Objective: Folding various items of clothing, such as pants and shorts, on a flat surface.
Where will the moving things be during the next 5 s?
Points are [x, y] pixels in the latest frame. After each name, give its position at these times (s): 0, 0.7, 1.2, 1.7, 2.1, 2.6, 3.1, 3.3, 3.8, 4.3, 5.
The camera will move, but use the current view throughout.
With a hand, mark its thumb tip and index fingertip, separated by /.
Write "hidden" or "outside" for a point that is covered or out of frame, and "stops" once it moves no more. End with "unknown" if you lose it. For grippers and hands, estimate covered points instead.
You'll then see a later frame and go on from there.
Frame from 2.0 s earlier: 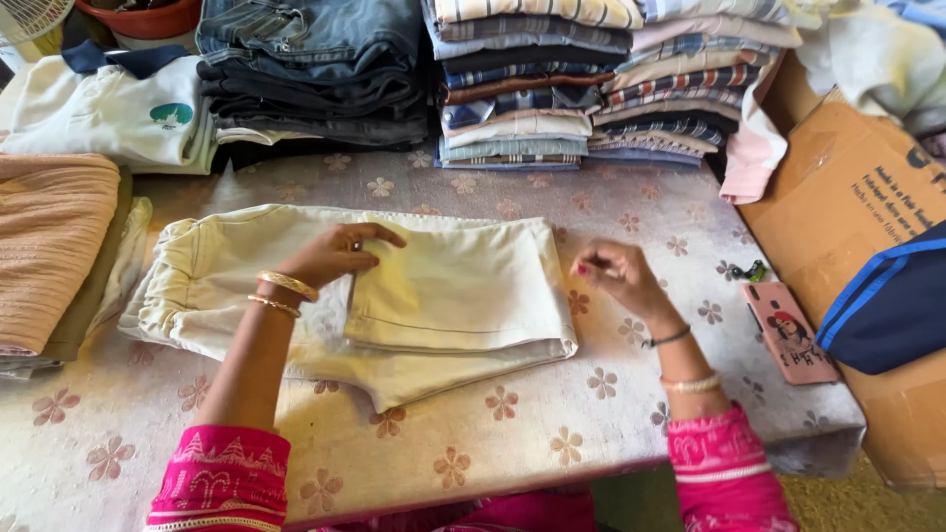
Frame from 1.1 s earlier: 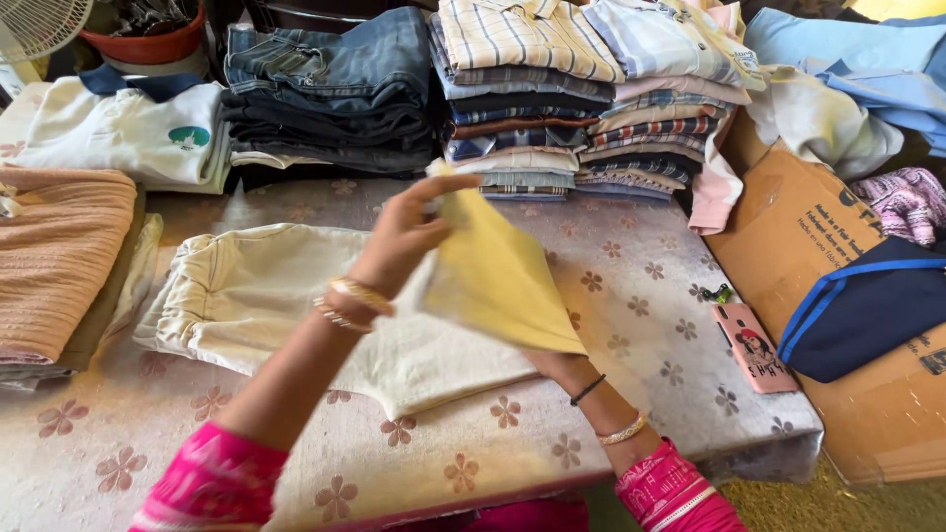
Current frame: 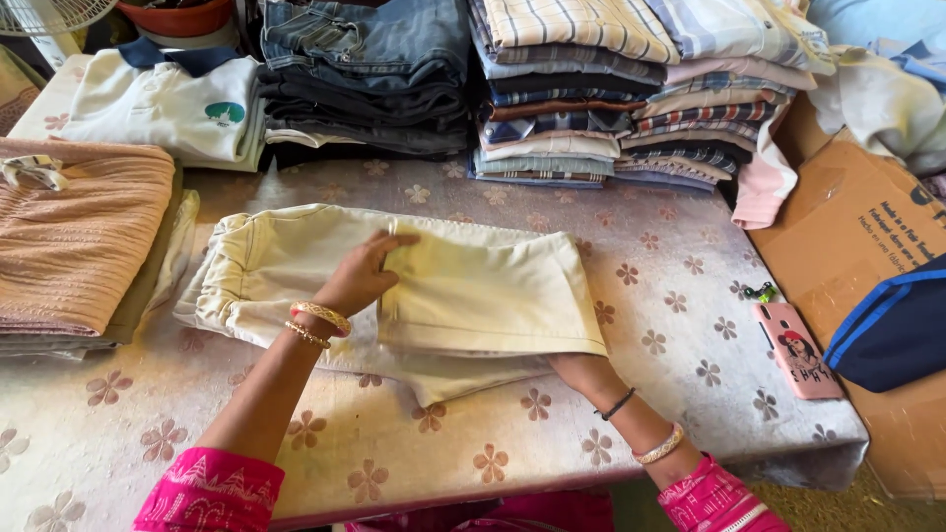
left hand: [391, 278]/[417, 239] [382, 263]/[396, 213] [349, 262]/[368, 216] [346, 269]/[358, 226] [339, 261]/[352, 223] [452, 298]/[435, 247] [398, 262]/[366, 220] [392, 258]/[352, 214] [361, 267]/[327, 216] [361, 266]/[356, 223] [355, 266]/[368, 242]
right hand: [537, 339]/[541, 305] [553, 301]/[545, 303] [537, 248]/[543, 233] [536, 243]/[546, 231] [545, 236]/[548, 219] [485, 281]/[493, 233] [524, 263]/[541, 223] [546, 259]/[555, 225] [534, 292]/[536, 266] [523, 321]/[524, 294] [548, 356]/[528, 332]

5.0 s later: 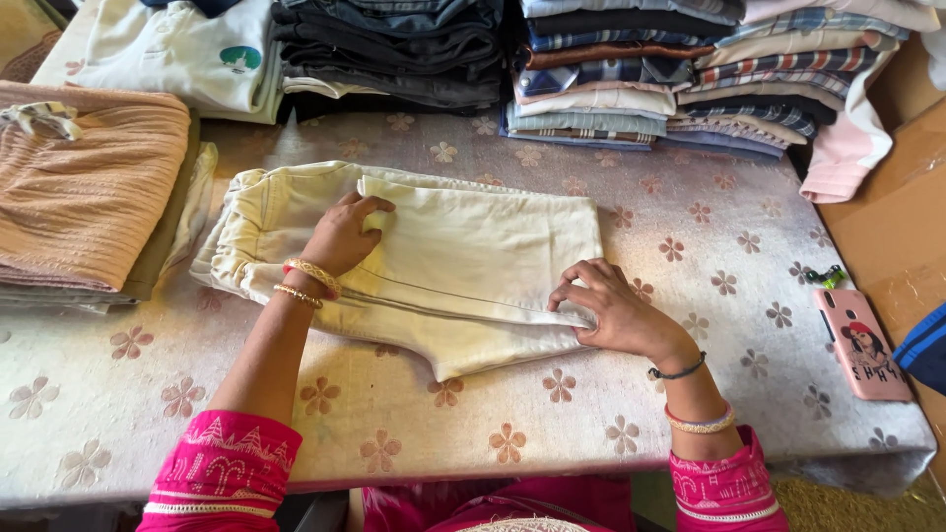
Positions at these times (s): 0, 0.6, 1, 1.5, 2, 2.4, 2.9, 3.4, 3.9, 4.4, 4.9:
left hand: [374, 231]/[388, 207] [360, 224]/[383, 185] [326, 224]/[349, 186] [317, 230]/[338, 192] [475, 283]/[470, 231] [433, 243]/[401, 191] [407, 230]/[370, 181] [406, 230]/[365, 182] [539, 367]/[527, 360] [542, 355]/[537, 317] [549, 335]/[548, 325]
right hand: [573, 336]/[554, 310] [577, 324]/[564, 304] [565, 328]/[555, 301] [562, 335]/[561, 310] [576, 235]/[581, 218] [570, 204]/[575, 175] [550, 235]/[556, 194] [561, 256]/[576, 203] [553, 346]/[548, 297] [575, 312]/[580, 311] [569, 286]/[575, 289]

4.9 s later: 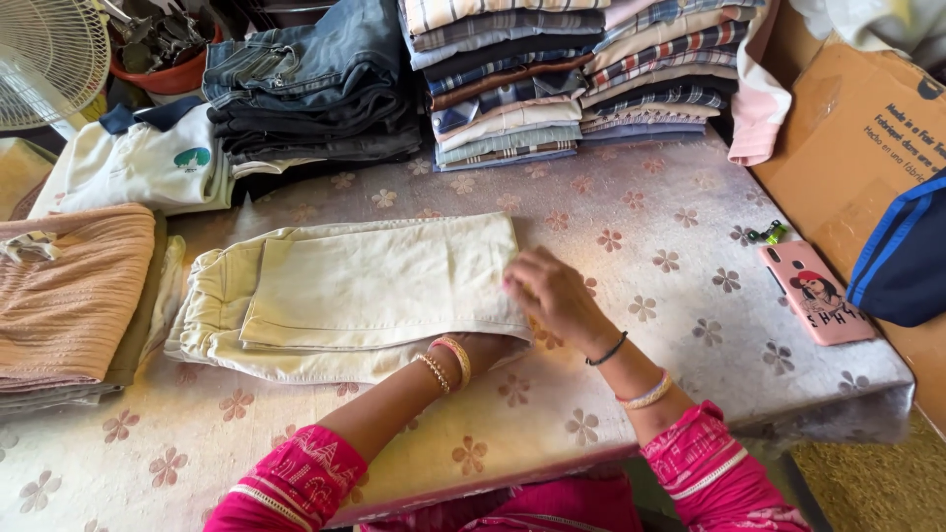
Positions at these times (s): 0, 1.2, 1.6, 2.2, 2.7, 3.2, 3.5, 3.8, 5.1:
cream elastic-waist pants: [358, 300] [366, 307] [370, 303] [368, 306] [366, 306] [364, 302] [364, 304] [367, 305] [421, 290]
left hand: [516, 345]/[515, 336] [449, 300]/[427, 254] [315, 279]/[270, 249] [299, 279]/[265, 235] [285, 289]/[267, 258] [396, 292]/[375, 255] [340, 278]/[304, 243] [333, 275]/[292, 245] [476, 375]/[482, 336]
right hand: [504, 295]/[514, 296] [502, 298]/[511, 245] [502, 297]/[512, 247] [505, 298]/[506, 258] [496, 299]/[495, 267] [485, 321]/[478, 270] [494, 301]/[495, 254] [500, 289]/[499, 249] [519, 343]/[519, 329]

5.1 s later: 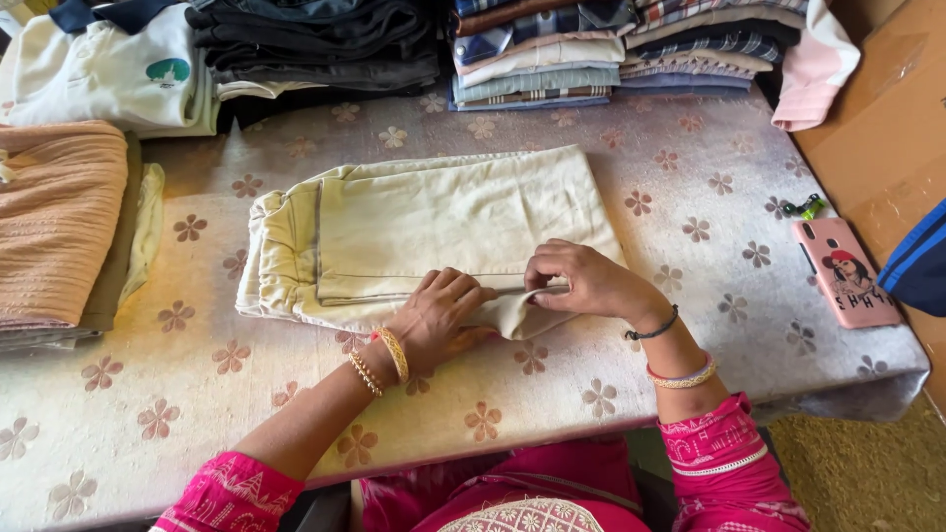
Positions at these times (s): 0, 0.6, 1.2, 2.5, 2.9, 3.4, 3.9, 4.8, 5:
cream elastic-waist pants: [432, 244] [432, 241] [433, 239] [429, 241] [431, 242] [434, 241] [432, 242] [362, 251] [361, 244]
left hand: [486, 338]/[495, 298] [494, 311]/[499, 288] [500, 321]/[508, 313] [527, 378]/[542, 304] [525, 401]/[553, 341] [526, 338]/[536, 276] [528, 364]/[546, 306] [469, 362]/[465, 309] [455, 389]/[454, 319]
right hand: [534, 307]/[535, 293] [523, 304]/[528, 285] [520, 299]/[515, 283] [551, 278]/[576, 286] [574, 230]/[604, 250] [587, 216]/[603, 216] [576, 225]/[594, 185] [405, 214]/[371, 176] [345, 249]/[320, 205]

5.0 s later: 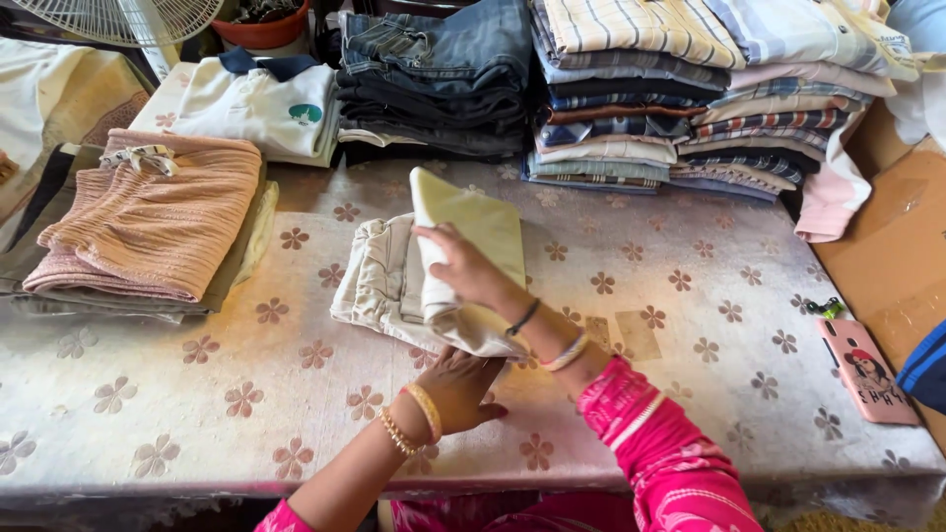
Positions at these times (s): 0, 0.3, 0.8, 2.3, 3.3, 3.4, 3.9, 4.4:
cream elastic-waist pants: [440, 269] [439, 268] [436, 268] [433, 279] [429, 267] [443, 254] [494, 271] [495, 291]
left hand: [506, 415]/[512, 351] [500, 429]/[501, 356] [505, 394]/[488, 392] [442, 234]/[418, 197] [391, 311]/[399, 271] [387, 294]/[377, 253] [433, 242]/[427, 213] [519, 302]/[503, 253]
right hand: [428, 271]/[411, 231] [406, 278]/[398, 234] [445, 324]/[436, 286] [484, 391]/[451, 331] [480, 248]/[474, 238] [493, 222]/[488, 217] [549, 216]/[546, 220] [536, 254]/[548, 231]

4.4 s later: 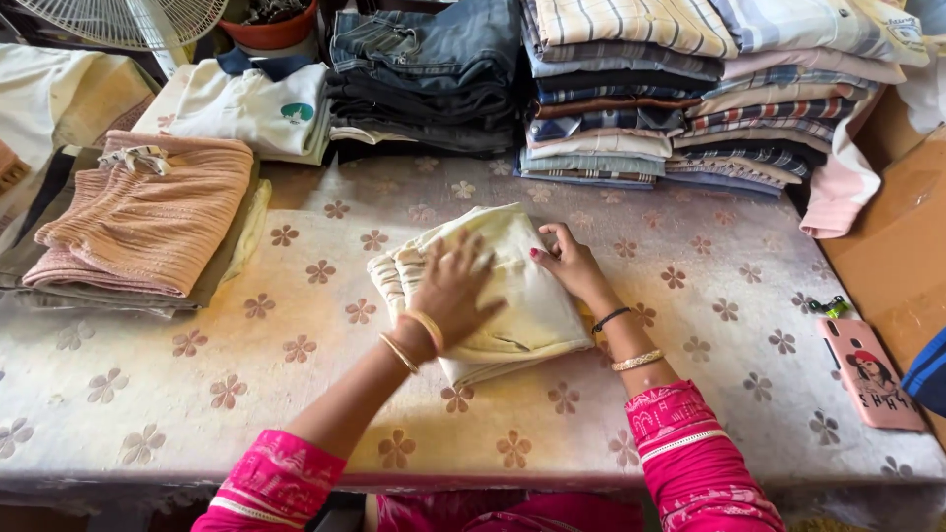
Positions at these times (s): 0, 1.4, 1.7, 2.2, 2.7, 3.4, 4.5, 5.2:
cream elastic-waist pants: [488, 293] [484, 291] [483, 289] [487, 286] [485, 294] [427, 289] [120, 204] [108, 200]
left hand: [508, 303]/[494, 255] [436, 283]/[401, 234] [413, 262]/[381, 227] [419, 273]/[388, 233] [423, 296]/[413, 278] [376, 302]/[363, 259] [41, 222]/outside [172, 185]/[137, 149]
right hand: [531, 255]/[543, 232] [527, 263]/[525, 236] [529, 261]/[523, 237] [534, 252]/[526, 233] [533, 259]/[535, 226] [500, 279]/[489, 251] [197, 228]/[188, 199] [318, 325]/[296, 290]

